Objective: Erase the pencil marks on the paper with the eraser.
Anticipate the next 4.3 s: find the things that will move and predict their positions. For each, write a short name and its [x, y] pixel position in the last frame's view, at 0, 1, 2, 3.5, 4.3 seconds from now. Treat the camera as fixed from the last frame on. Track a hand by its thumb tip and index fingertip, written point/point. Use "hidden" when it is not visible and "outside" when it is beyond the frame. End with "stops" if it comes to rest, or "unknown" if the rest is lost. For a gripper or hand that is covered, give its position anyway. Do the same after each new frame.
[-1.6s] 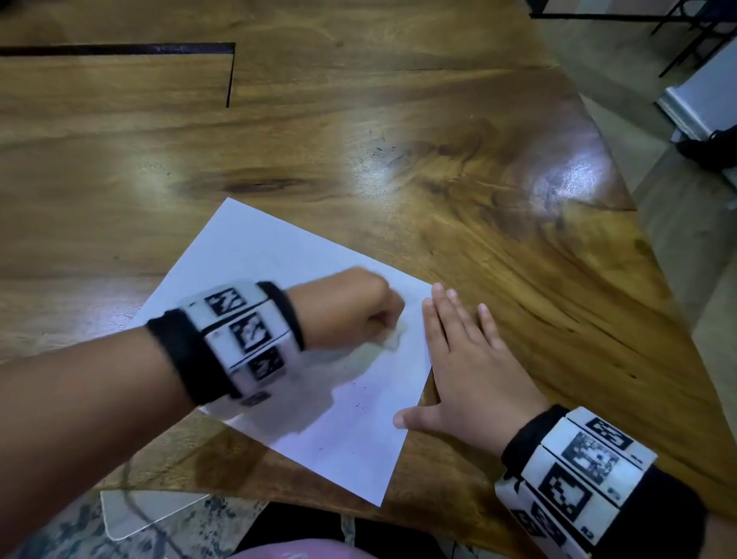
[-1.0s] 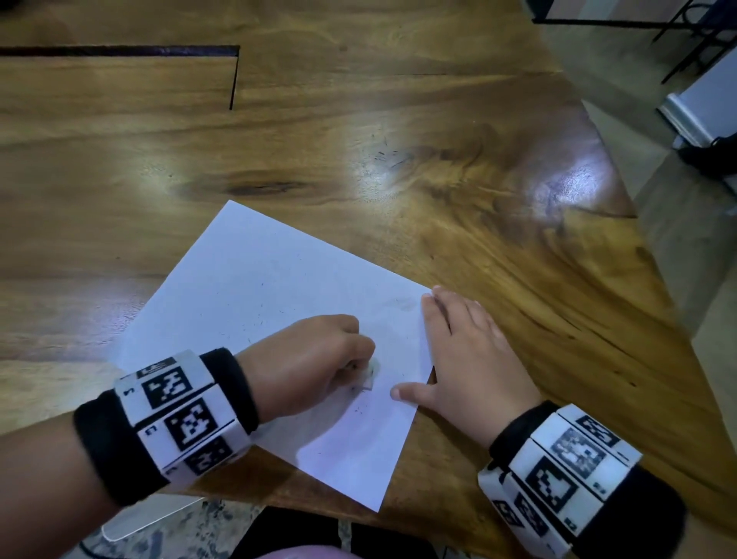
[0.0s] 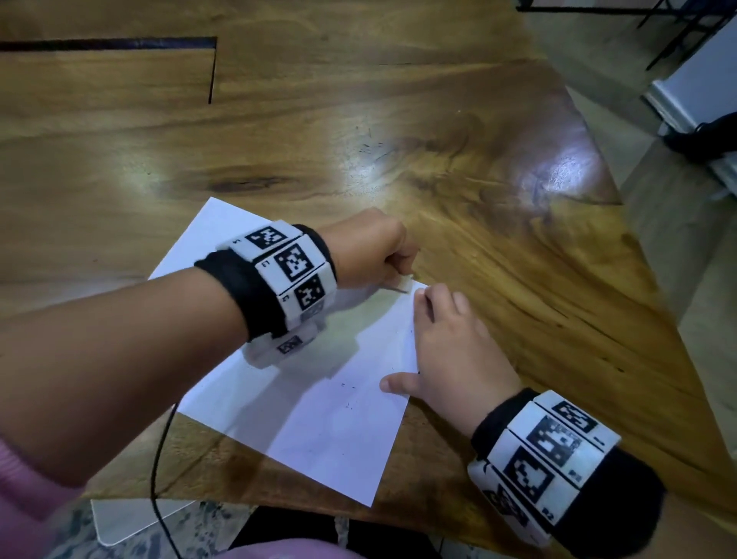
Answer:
small white eraser: [400, 284] [386, 289] [410, 282] [350, 310] [367, 360]
left hand: [398, 277]/[401, 273] [380, 276]/[389, 277] [407, 279]/[414, 272] [348, 301]/[355, 297] [366, 352]/[360, 354]
right hand: [367, 377]/[409, 287] [368, 375]/[412, 282] [370, 376]/[416, 279] [369, 377]/[416, 280] [369, 397]/[415, 279]

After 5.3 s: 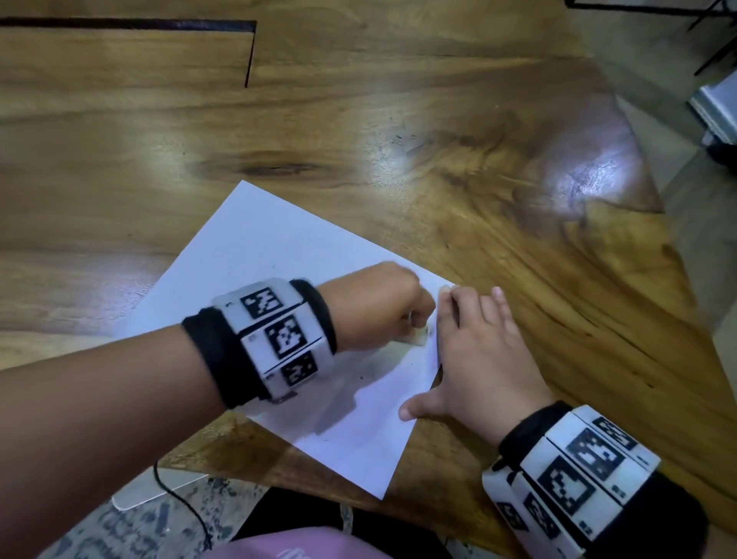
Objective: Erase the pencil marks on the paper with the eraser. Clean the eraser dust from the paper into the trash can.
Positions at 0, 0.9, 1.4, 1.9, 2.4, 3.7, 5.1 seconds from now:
small white eraser: [416, 337] [374, 339] [401, 355] [370, 376] [390, 189] [370, 169] [370, 169]
white sheet of paper: [328, 375] [328, 375] [328, 375] [328, 375] [328, 375] [270, 372] outside
left hand: [414, 328]/[411, 329] [377, 332]/[372, 332] [393, 341]/[393, 346] [365, 365]/[363, 368] [382, 184]/[389, 180] [182, 351]/[180, 309] outside
right hand: [385, 412]/[439, 280] [385, 410]/[441, 278] [386, 409]/[440, 277] [387, 408]/[441, 275] [385, 407]/[441, 272] [402, 331]/[418, 284] [119, 396]/[82, 330]

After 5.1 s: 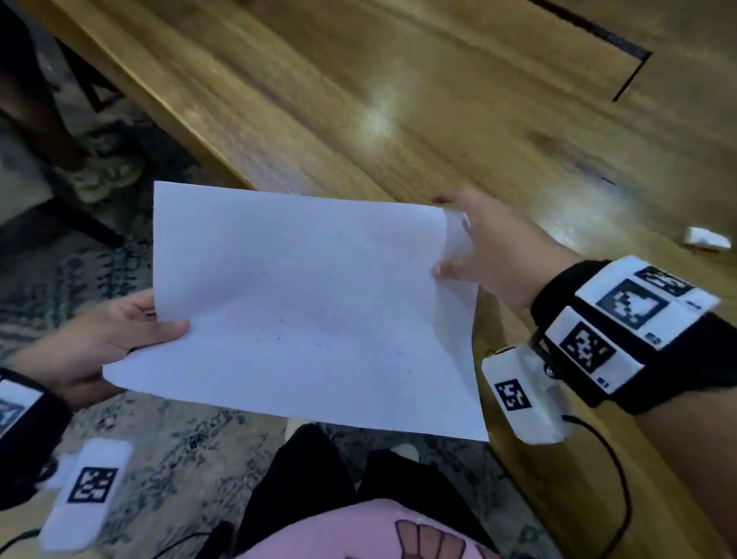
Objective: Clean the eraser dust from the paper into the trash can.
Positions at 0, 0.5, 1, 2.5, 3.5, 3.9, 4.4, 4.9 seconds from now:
white sheet of paper: [309, 309] [157, 314] [160, 356] [230, 351] [228, 359] [226, 353] [225, 349] [218, 353]
right hand: [428, 265]/[430, 201] [292, 274]/[255, 243] [256, 307]/[238, 288] [264, 349]/[273, 328] [229, 342]/[233, 313] [255, 332]/[262, 309] [245, 356]/[245, 329] [251, 351]/[255, 332]

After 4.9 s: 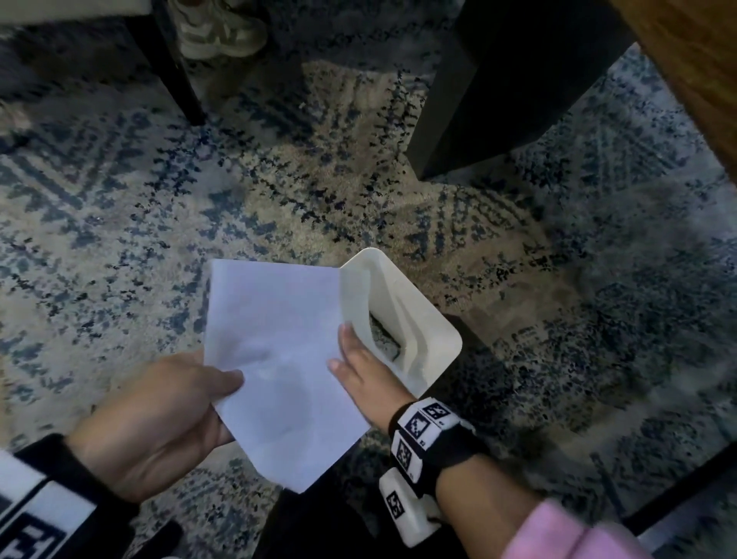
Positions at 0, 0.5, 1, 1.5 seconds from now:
white sheet of paper: [299, 363] [301, 397] [309, 383] [301, 372]
left hand: [248, 371]/[275, 353] [264, 387]/[296, 366] [262, 388]/[295, 368] [244, 382]/[278, 364]
right hand: [331, 361]/[341, 327] [282, 363]/[294, 314] [314, 358]/[323, 321] [369, 328]/[387, 312]

